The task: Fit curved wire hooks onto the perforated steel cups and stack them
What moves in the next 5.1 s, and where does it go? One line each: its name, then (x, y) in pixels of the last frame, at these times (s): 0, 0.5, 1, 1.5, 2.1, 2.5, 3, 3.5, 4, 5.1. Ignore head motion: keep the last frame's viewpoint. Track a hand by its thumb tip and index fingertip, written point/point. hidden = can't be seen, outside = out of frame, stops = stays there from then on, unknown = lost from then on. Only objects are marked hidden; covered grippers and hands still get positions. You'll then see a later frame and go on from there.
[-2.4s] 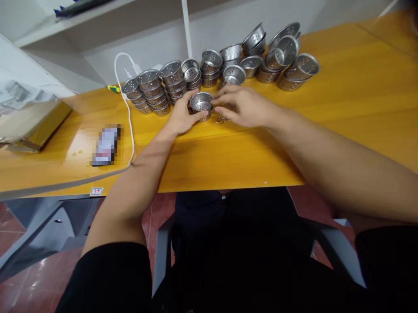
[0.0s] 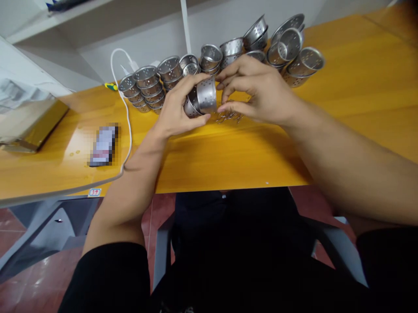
perforated steel cup: (206, 94) (205, 95) (202, 86) (185, 76) (216, 73) (210, 94) (208, 93) hidden hidden (206, 97)
perforated steel cup: (192, 104) (191, 104) (189, 99) (174, 93) (186, 90) (183, 90) (187, 89) (202, 95) (205, 96) (205, 84)
left hand: (211, 121)/(208, 80) (211, 120)/(206, 83) (202, 107)/(195, 72) (191, 96)/(179, 66) (198, 106)/(182, 65) (196, 106)/(178, 74) (201, 105)/(182, 73) (214, 119)/(206, 77) (213, 117)/(212, 79) (203, 96)/(195, 64)
right hand: (212, 112)/(217, 108) (212, 110)/(221, 107) (210, 95)/(217, 96) (226, 115)/(232, 113) (211, 94)/(207, 96) (206, 117)/(205, 112) (201, 115)/(194, 96) (206, 113)/(199, 108) (207, 106)/(200, 99) (214, 103)/(204, 79)

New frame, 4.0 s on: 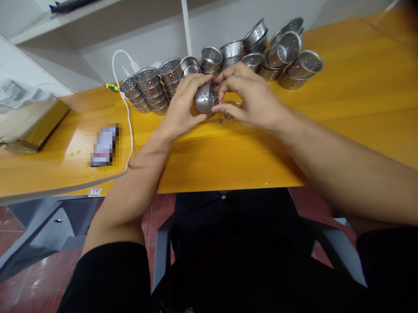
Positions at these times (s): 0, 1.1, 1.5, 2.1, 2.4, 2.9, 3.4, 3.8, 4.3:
perforated steel cup: (208, 109) (208, 109) (205, 105) (202, 101) (201, 103) (198, 102) (204, 83) stops
perforated steel cup: hidden (206, 98) (205, 96) (204, 93) (204, 95) (199, 93) (203, 75) stops
perforated steel cup: (205, 97) (205, 85) (204, 84) (201, 85) (201, 87) (195, 83) (201, 65) stops
perforated steel cup: (189, 65) (189, 65) (189, 65) (189, 65) (191, 68) (220, 78) (240, 79) (215, 94) (211, 97)
perforated steel cup: hidden hidden hidden hidden hidden (220, 92) (236, 93) (210, 108) hidden
perforated steel cup: hidden hidden hidden hidden hidden (218, 100) (233, 100) hidden hidden
left hand: (213, 118)/(213, 80) (203, 96)/(196, 65) (205, 96)/(197, 66) (209, 105)/(211, 86) (205, 104)/(209, 92) (205, 103)/(202, 81) (211, 110)/(206, 92) (218, 118)/(210, 81) (217, 116)/(213, 80)
right hand: (208, 106)/(201, 100) (214, 104)/(204, 80) (206, 108)/(199, 81) (209, 86)/(193, 71) (208, 91)/(194, 83) (224, 93)/(223, 91) (241, 98)/(241, 91) (216, 115)/(215, 105) (218, 110)/(211, 100)

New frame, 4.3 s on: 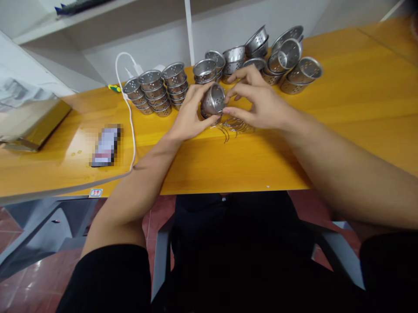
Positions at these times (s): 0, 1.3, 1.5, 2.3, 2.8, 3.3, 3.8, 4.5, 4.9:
perforated steel cup: (214, 100) (205, 88) (208, 89) (231, 96) (231, 97) (230, 99) stops
perforated steel cup: hidden (214, 110) (214, 110) (211, 101) (210, 99) (213, 103) (204, 96) (235, 81) (230, 90)
perforated steel cup: hidden (214, 119) (214, 119) (214, 119) (214, 119) (214, 119) (214, 119) (211, 112) (209, 106)
left hand: (219, 118)/(215, 84) (207, 109)/(197, 73) (208, 111)/(200, 77) (214, 118)/(206, 84) (210, 115)/(212, 89) (213, 121)/(216, 91) (202, 107)/(201, 88) (216, 126)/(206, 95) (215, 119)/(204, 91)
right hand: (220, 113)/(213, 103) (233, 123)/(239, 118) (230, 119)/(234, 110) (225, 102)/(231, 105) (216, 121)/(210, 120) (219, 116)/(213, 115) (236, 125)/(242, 121) (226, 94)/(221, 97) (223, 100)/(226, 104)

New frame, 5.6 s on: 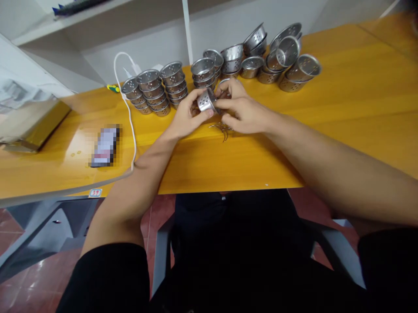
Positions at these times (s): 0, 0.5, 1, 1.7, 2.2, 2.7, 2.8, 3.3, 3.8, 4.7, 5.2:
perforated steel cup: (206, 101) (211, 108) (205, 109) (237, 73) (227, 83) (225, 85) stops
perforated steel cup: (214, 57) (214, 57) (214, 57) (214, 57) (214, 57) (214, 57) (212, 59) (229, 66) (263, 73) (213, 102) (216, 106)
perforated steel cup: hidden hidden hidden hidden hidden hidden hidden hidden (254, 85) (261, 78) (261, 78)
left hand: (210, 116)/(210, 93) (215, 125)/(214, 96) (212, 121)/(207, 100) (210, 108)/(206, 88) (212, 113)/(207, 94) (212, 115)/(208, 96) (213, 117)/(209, 97) (219, 124)/(223, 115) (221, 129)/(224, 115) (221, 121)/(218, 87) (223, 127)/(223, 93)
right hand: (213, 119)/(206, 115) (219, 122)/(221, 115) (222, 126)/(226, 121) (225, 93)/(225, 95) (215, 106)/(220, 101) (233, 77)/(219, 58) (228, 84)/(215, 62) (238, 81)/(231, 83) (259, 90)/(263, 87) (222, 121)/(219, 120) (222, 121)/(215, 114)

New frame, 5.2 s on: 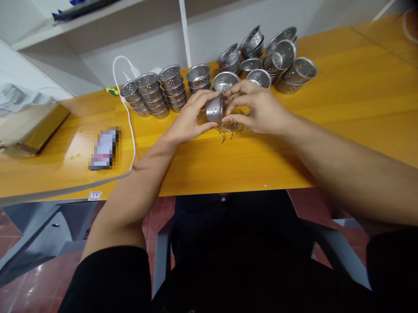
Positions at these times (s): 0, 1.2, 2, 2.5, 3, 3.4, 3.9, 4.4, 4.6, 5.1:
perforated steel cup: (214, 109) (233, 73) (228, 80) (230, 77) stops
perforated steel cup: (259, 79) (259, 79) (259, 79) (259, 79) (264, 71) (267, 66) (267, 68) (213, 99) (211, 103) (211, 113)
left hand: (221, 129)/(221, 95) (218, 122)/(217, 97) (218, 124)/(216, 95) (219, 128)/(219, 109) (217, 128)/(218, 113) (216, 128)/(218, 112) (217, 127)/(217, 111) (218, 118)/(218, 86) (216, 122)/(218, 93) (214, 132)/(216, 102)
right hand: (220, 123)/(214, 116) (225, 91)/(220, 89) (218, 105)/(222, 99) (248, 79)/(241, 65) unknown

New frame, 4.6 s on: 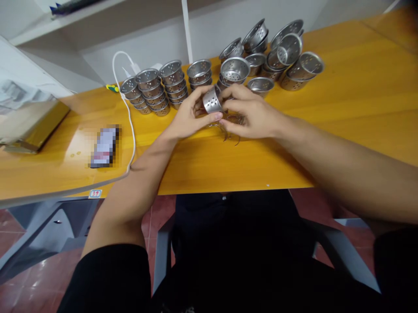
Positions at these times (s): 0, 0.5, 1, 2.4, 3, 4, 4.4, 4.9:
perforated steel cup: (212, 100) (213, 109) (214, 111) (199, 56) (200, 64) (201, 60) stops
perforated steel cup: (261, 86) (261, 86) (261, 86) (261, 86) (261, 86) (271, 46) (213, 94) (212, 100)
left hand: (217, 120)/(219, 90) (216, 130)/(218, 99) (217, 131)/(217, 100) (212, 119)/(210, 108) (213, 121)/(211, 110) (212, 115)/(208, 106) (223, 112)/(214, 78) (221, 122)/(216, 89)
right hand: (212, 128)/(209, 122) (218, 126)/(216, 121) (217, 123)/(222, 123) (204, 66)/(204, 64) (211, 70)/(198, 65) (265, 63)/(264, 62) (216, 117)/(211, 113) (213, 127)/(208, 120)

